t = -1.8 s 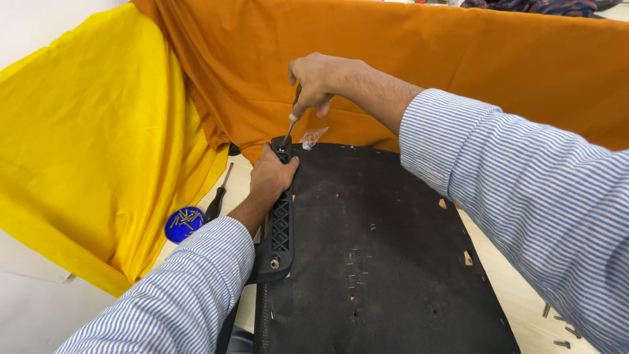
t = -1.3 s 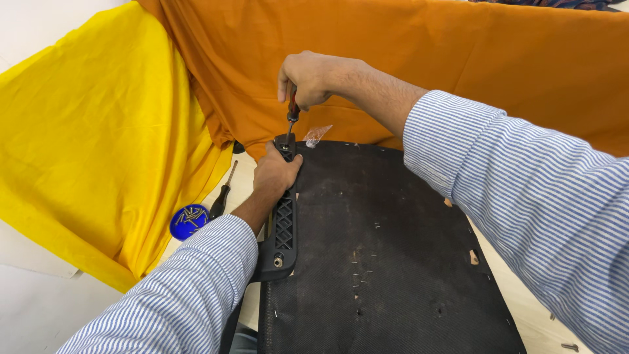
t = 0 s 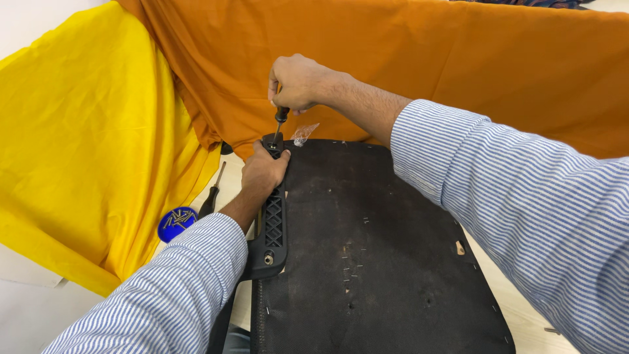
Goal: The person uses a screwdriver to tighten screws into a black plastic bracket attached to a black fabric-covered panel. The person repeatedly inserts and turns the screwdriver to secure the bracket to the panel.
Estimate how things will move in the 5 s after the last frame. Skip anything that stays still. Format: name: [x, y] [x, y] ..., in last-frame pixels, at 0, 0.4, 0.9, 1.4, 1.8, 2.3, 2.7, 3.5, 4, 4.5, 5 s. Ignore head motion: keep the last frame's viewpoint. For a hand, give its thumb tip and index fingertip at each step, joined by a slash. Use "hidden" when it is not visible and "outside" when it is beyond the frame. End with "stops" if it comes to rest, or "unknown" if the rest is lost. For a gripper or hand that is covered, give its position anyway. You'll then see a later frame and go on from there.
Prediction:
left hand: [288, 153]/[259, 148] [287, 155]/[258, 136] [282, 151]/[253, 130] [286, 162]/[256, 144] [288, 161]/[256, 141] [271, 100]/[265, 68] [299, 81]/[305, 69] [284, 78]/[290, 78] [278, 74]/[279, 72] [291, 73]/[291, 76] [313, 82]/[312, 86]
right hand: [282, 99]/[280, 100] [283, 104]/[285, 107] [282, 105]/[286, 110] [286, 101]/[298, 108] [285, 97]/[297, 106] [283, 97]/[284, 66] [292, 121]/[294, 101] [261, 197]/[288, 176] [262, 200]/[290, 178] [261, 211]/[292, 175] [260, 209]/[294, 175]

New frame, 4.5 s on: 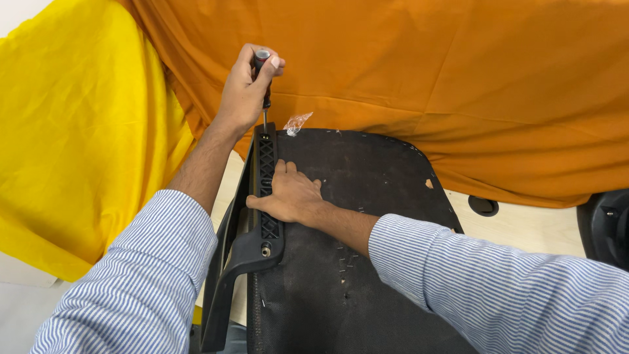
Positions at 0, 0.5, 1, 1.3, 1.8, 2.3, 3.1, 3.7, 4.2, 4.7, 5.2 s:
left hand: [273, 57]/[274, 60] [297, 66]/[297, 70] [286, 85]/[280, 63] [286, 102]/[239, 76] [281, 159]/[254, 121] [280, 158]/[253, 122] [280, 159]/[242, 130] [281, 159]/[242, 130] [281, 158]/[242, 132] [277, 157]/[244, 134] [273, 135]/[248, 106]
right hand: [249, 206]/[283, 166] [249, 205]/[284, 166] [282, 49]/[283, 66] [255, 80]/[272, 67] [268, 85]/[266, 87] [282, 98]/[283, 94] [265, 86]/[251, 95] [263, 75]/[285, 87] [271, 92]/[254, 88] [265, 91]/[254, 82] [252, 90]/[251, 64]

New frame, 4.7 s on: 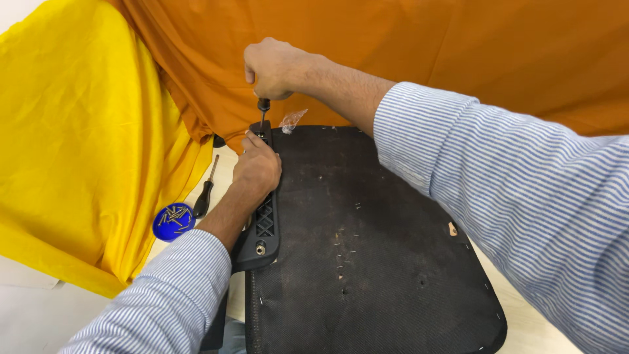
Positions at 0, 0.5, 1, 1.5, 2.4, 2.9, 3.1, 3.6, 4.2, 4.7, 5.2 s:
left hand: [277, 156]/[244, 133] [274, 134]/[249, 105] [273, 138]/[259, 117] [273, 138]/[261, 117] [263, 115]/[261, 110] [264, 116]/[260, 114] [269, 126]/[244, 110] [277, 136]/[245, 117] [277, 137]/[242, 140] stops
right hand: [266, 89]/[256, 81] [254, 88]/[252, 63] [273, 88]/[247, 84] [253, 78]/[256, 85] [250, 78]/[246, 64] [251, 75]/[273, 77] [255, 81]/[270, 85] [265, 94]/[250, 93] [266, 82]/[284, 84] [257, 94]/[246, 87] [253, 74]/[274, 81]

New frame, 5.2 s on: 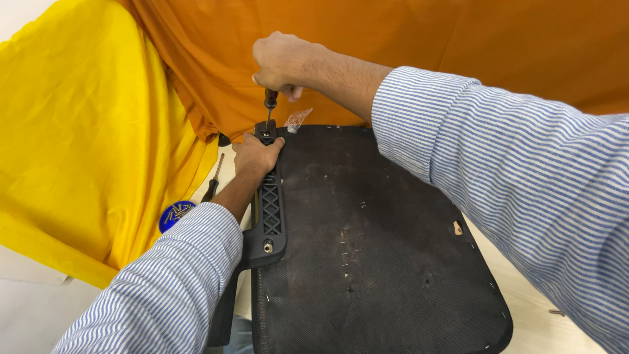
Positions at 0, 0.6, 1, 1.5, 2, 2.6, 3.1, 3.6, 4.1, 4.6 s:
screwdriver with dark red and black handle: [270, 99] [262, 103] [268, 102] [268, 101] [264, 97] [265, 102] [266, 97] [291, 109] [278, 90] [273, 101]
left hand: [282, 141]/[251, 142] [284, 141]/[253, 142] [283, 143]/[252, 143] [283, 143]/[251, 144] [280, 144]/[252, 141] [272, 128]/[268, 119] [269, 132]/[264, 132] [285, 64]/[302, 97] [277, 67]/[282, 63] [288, 91]/[271, 85]
right hand: [263, 80]/[283, 87] [263, 93]/[251, 101] [269, 92]/[265, 89] [279, 95]/[264, 94] [262, 88]/[262, 85] [269, 102]/[254, 94] [265, 92]/[266, 66] [289, 100]/[282, 100] [282, 47]/[293, 65] [265, 76]/[285, 80]

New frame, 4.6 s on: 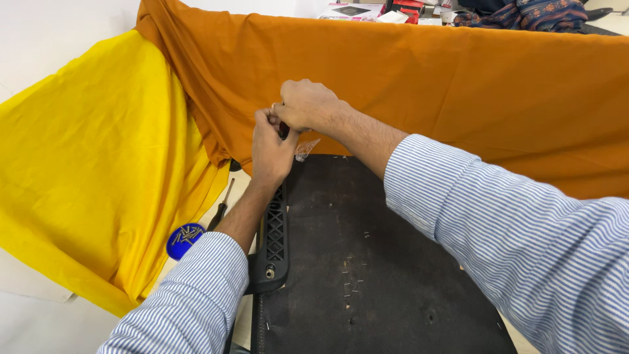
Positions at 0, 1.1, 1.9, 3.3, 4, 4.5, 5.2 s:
screwdriver with dark red and black handle: [283, 130] [272, 127] [275, 123] [278, 130] [271, 126] stops
left hand: [298, 121]/[282, 115] [283, 158]/[268, 145] [290, 173]/[262, 176] [282, 161]/[261, 145] [277, 154]/[272, 151] [278, 162]/[270, 156] [292, 176]/[258, 151]
right hand: [277, 107]/[295, 110] [264, 118]/[261, 105] [267, 112]/[284, 114] [274, 128]/[271, 115] [266, 116]/[261, 105] [261, 115]/[271, 117] [265, 118]/[262, 109]

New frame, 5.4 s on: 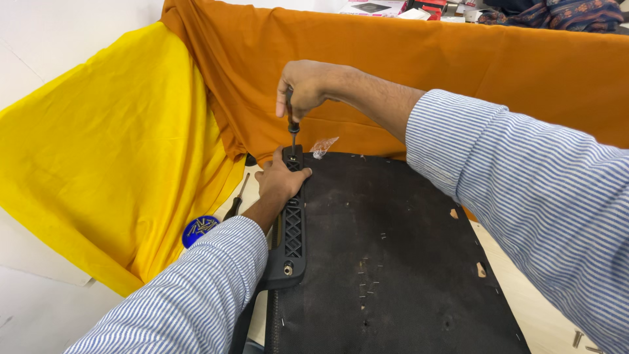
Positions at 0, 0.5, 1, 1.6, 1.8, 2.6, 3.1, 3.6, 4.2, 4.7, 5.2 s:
screwdriver with dark red and black handle: [293, 124] [300, 125] [301, 120] [290, 117] [296, 122] [294, 123] [300, 124] [300, 122] [306, 124] stops
left hand: [311, 174]/[278, 148] [309, 170]/[279, 150] [293, 115]/[291, 98] [288, 78]/[293, 85] [298, 91]/[294, 89] [304, 92]/[302, 88] [317, 101]/[299, 95] [307, 112]/[309, 97] [306, 122]/[311, 112] [305, 175]/[275, 165] [306, 177]/[277, 165]
right hand: [301, 118]/[288, 115] [290, 113]/[304, 116] [298, 123]/[302, 107] [311, 198]/[317, 178] [314, 212]/[319, 185] [312, 211]/[318, 188] [311, 107]/[309, 101] [296, 104]/[301, 98] [310, 100]/[306, 89] [308, 108]/[321, 126] [319, 119]/[301, 131]

